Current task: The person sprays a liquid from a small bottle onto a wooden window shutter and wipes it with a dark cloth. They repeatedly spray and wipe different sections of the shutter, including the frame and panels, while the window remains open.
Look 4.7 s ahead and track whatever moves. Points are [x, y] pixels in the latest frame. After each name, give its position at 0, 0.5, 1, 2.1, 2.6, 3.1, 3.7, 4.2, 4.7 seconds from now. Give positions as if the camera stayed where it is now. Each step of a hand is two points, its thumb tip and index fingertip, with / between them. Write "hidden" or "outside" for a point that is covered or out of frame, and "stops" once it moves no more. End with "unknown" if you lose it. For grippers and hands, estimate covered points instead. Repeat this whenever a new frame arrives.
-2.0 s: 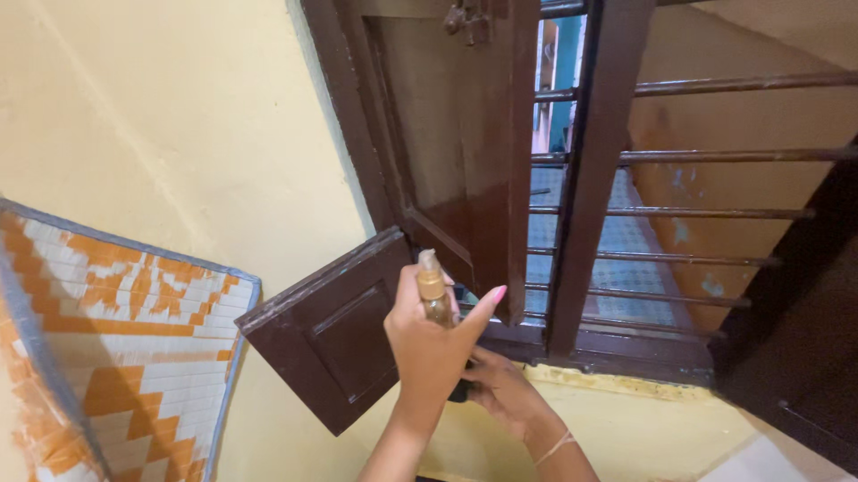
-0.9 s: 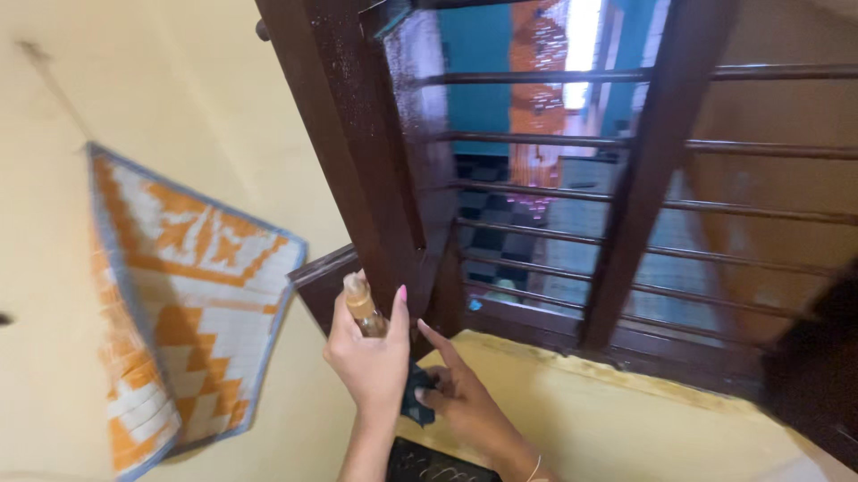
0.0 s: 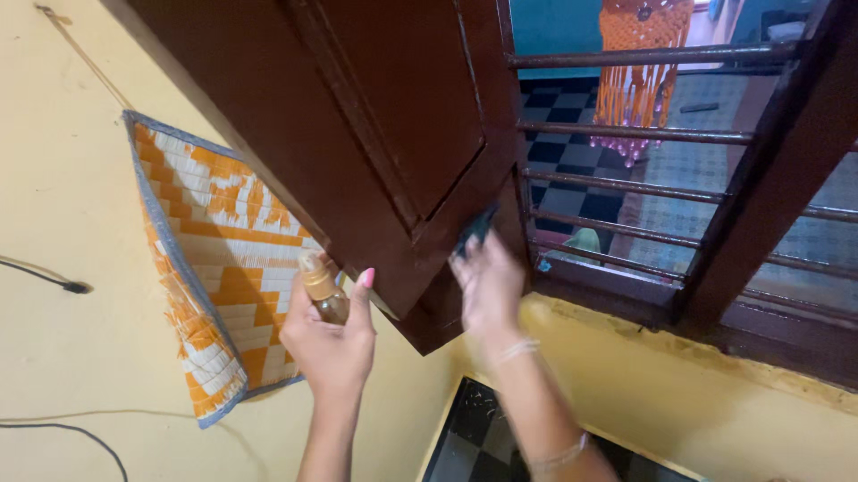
small gold spray bottle: [323, 289] [308, 290] [321, 296] [333, 285] [350, 297] [356, 300] [387, 293] [655, 299] [640, 187]
dark cloth: [475, 232] [510, 191] [500, 202] [437, 286] [449, 298] [455, 297] [464, 345] [663, 354] outside
brown wooden window shutter: [369, 100] [367, 100] [369, 104] [384, 116] [389, 130] [390, 119] [401, 112] outside outside
left hand: [368, 274]/[332, 254] [353, 274]/[318, 254] [364, 278]/[329, 259] [373, 269]/[340, 256] [387, 282]/[351, 264] [391, 288]/[356, 269] [429, 282]/[397, 275] [694, 306]/[640, 218] [680, 161]/[657, 122]
right hand: [484, 241]/[471, 234] [517, 199]/[516, 193] [497, 208]/[490, 204] [438, 279]/[428, 264] [459, 287]/[454, 277] [461, 288]/[451, 272] [472, 349]/[455, 329] [657, 328]/[647, 315] outside

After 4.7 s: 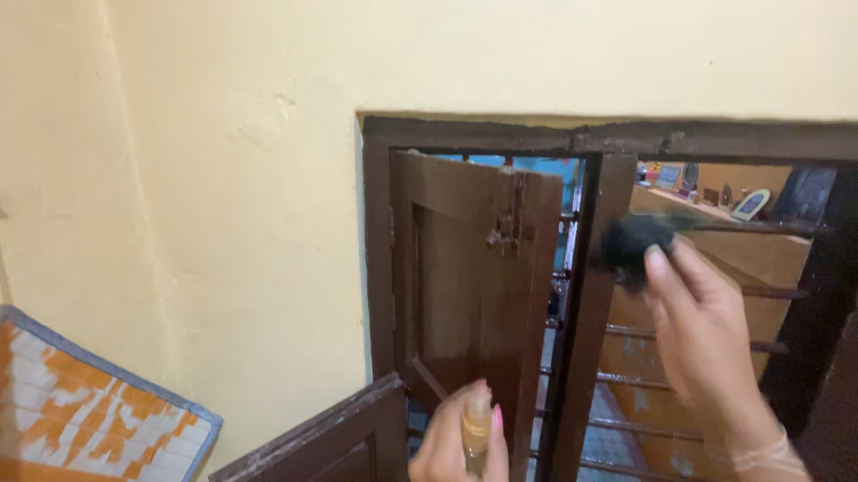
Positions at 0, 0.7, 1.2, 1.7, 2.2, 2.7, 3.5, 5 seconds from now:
small gold spray bottle: [476, 431] [469, 254] [230, 270] [121, 242] [92, 235] [93, 236] [101, 266] [781, 443]
dark cloth: [635, 249] [416, 160] [320, 177] [344, 167] [187, 172] [374, 156] [418, 308] outside
brown wooden window shutter: [469, 295] [401, 249] [293, 302] [274, 312] [280, 314] [280, 312] [276, 329] hidden
left hand: [494, 413]/[478, 388] [488, 267]/[440, 177] [277, 280]/[217, 183] [166, 257]/[125, 178] [151, 252]/[118, 178] [153, 248]/[111, 178] [152, 275]/[104, 197] outside/[822, 370]
right hand: [651, 283]/[638, 263] [427, 165]/[422, 158] [329, 174]/[335, 171] [349, 166]/[353, 162] [209, 172]/[213, 166] [384, 153]/[383, 144] [434, 304]/[422, 294] outside

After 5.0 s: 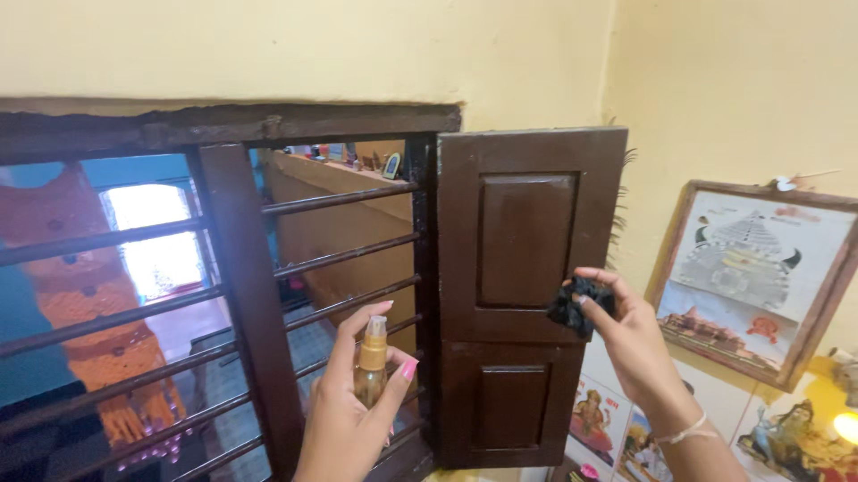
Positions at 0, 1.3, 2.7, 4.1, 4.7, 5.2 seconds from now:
small gold spray bottle: [371, 364] [442, 246] [501, 139] [471, 135] [409, 163] [410, 164]
dark cloth: [579, 307] [608, 264] [629, 127] [517, 113] [544, 110] [469, 113]
brown wooden window shutter: [526, 238] [504, 241] [520, 251] [536, 257] stops
left hand: [414, 363]/[385, 297] [469, 251]/[426, 194] [514, 150]/[516, 107] [482, 146]/[474, 100] [424, 174]/[412, 129] [423, 175]/[412, 130]
right hand: [580, 304]/[575, 273] [604, 244]/[603, 232] [631, 124]/[624, 111] [525, 118]/[504, 108] [549, 117]/[524, 114] [478, 116]/[468, 100]

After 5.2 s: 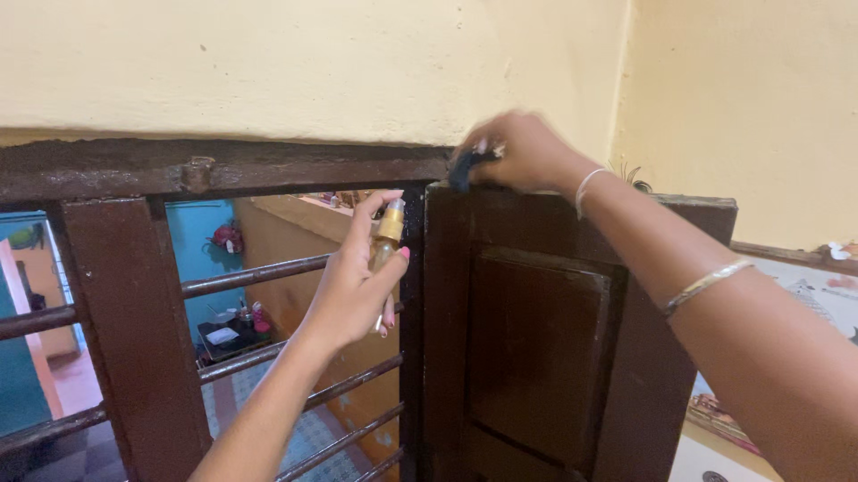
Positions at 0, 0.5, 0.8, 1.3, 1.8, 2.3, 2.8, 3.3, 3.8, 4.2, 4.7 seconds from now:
small gold spray bottle: [387, 238] [372, 246] [365, 262] [391, 279] [463, 253] [496, 241] [499, 239] [481, 241] [428, 243] [418, 256] [389, 262]
dark cloth: [468, 166] [544, 129] [433, 182] [509, 195] [610, 212] [559, 202] [708, 201] [498, 195] [675, 190] [500, 184] [469, 199]
left hand: [405, 253]/[391, 193] [391, 262]/[378, 196] [384, 283]/[371, 217] [409, 298]/[397, 236] [483, 275]/[467, 208] [517, 261]/[504, 194] [517, 257]/[503, 194] [502, 253]/[480, 227] [448, 255]/[426, 240] [439, 268]/[417, 249] [412, 270]/[390, 252]
right hand: [478, 170]/[467, 150] [539, 126]/[529, 112] [439, 190]/[427, 172] unknown

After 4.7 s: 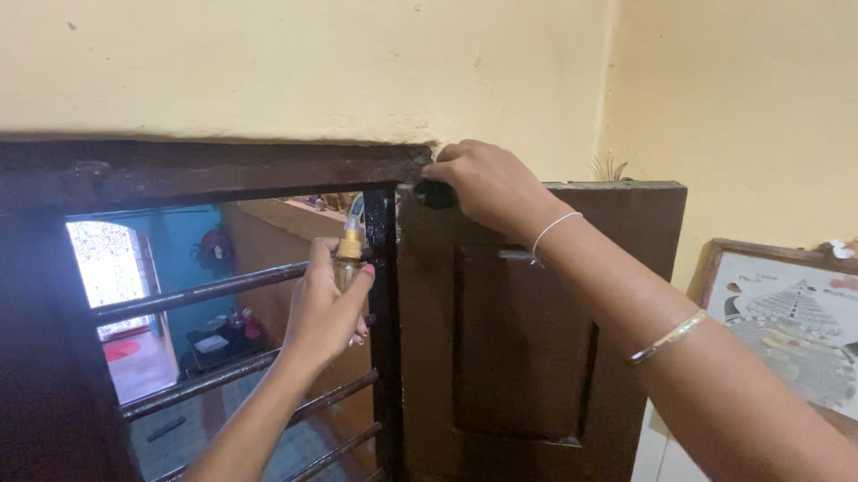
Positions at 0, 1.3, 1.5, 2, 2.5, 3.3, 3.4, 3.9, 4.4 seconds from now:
small gold spray bottle: [349, 260] [308, 298] [332, 298] [373, 235] [367, 224] [348, 302] [348, 333] [320, 403] [321, 412]
dark cloth: [434, 193] [394, 311] [410, 173] [407, 280] [411, 228] [396, 354] [402, 355] [405, 425] [406, 405]
left hand: [372, 268]/[350, 250] [329, 311]/[309, 291] [348, 305]/[327, 260] [390, 247]/[378, 204] [386, 235]/[370, 186] [366, 315]/[353, 259] [365, 344]/[354, 285] [338, 415]/[326, 356] [339, 424]/[326, 366]
right hand: [461, 173]/[424, 170] [408, 322]/[407, 313] [417, 228]/[415, 219] [415, 336]/[401, 312] [412, 278]/[408, 265] [417, 382]/[402, 365] [422, 385]/[409, 370] [425, 470]/[415, 449] [433, 449]/[419, 425]

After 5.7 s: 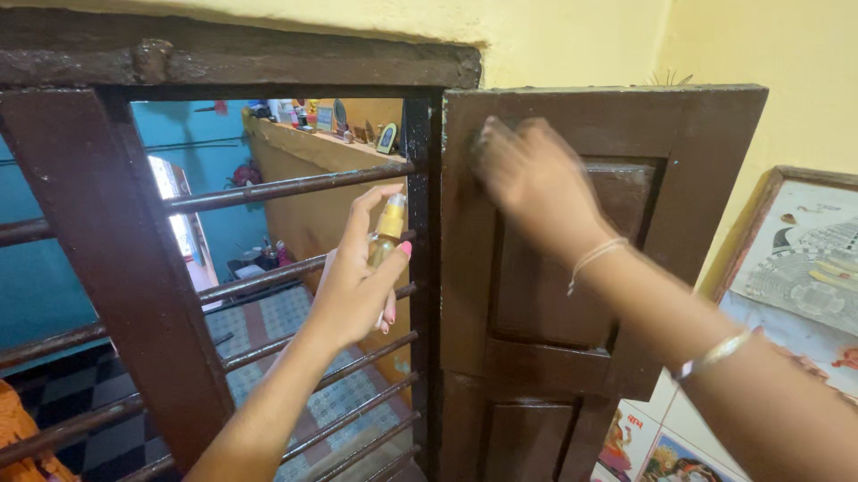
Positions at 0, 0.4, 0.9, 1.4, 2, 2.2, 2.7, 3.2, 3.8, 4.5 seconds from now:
small gold spray bottle: [386, 234] [380, 227] [417, 157] [309, 225] [321, 248] [316, 246] [311, 245] [322, 248] [315, 245] [274, 301]
dark cloth: [483, 150] [474, 238] [454, 308] [446, 247] [456, 228] [455, 338] [441, 294] [499, 154] [483, 284] [502, 377]
left hand: [407, 251]/[391, 187] [402, 241]/[382, 177] [430, 172]/[414, 114] [331, 231]/[313, 206] [332, 273]/[332, 258] [330, 271]/[330, 256] [328, 269]/[332, 243] [337, 271]/[343, 249] [331, 269]/[336, 247] [290, 318]/[299, 282]
right hand: [510, 177]/[489, 152] [502, 279]/[476, 248] [483, 341]/[461, 319] [473, 280]/[448, 253] [479, 262]/[459, 234] [481, 365]/[455, 348] [471, 332]/[442, 307] [521, 196]/[499, 174] [497, 322]/[480, 293] [501, 390]/[513, 373]

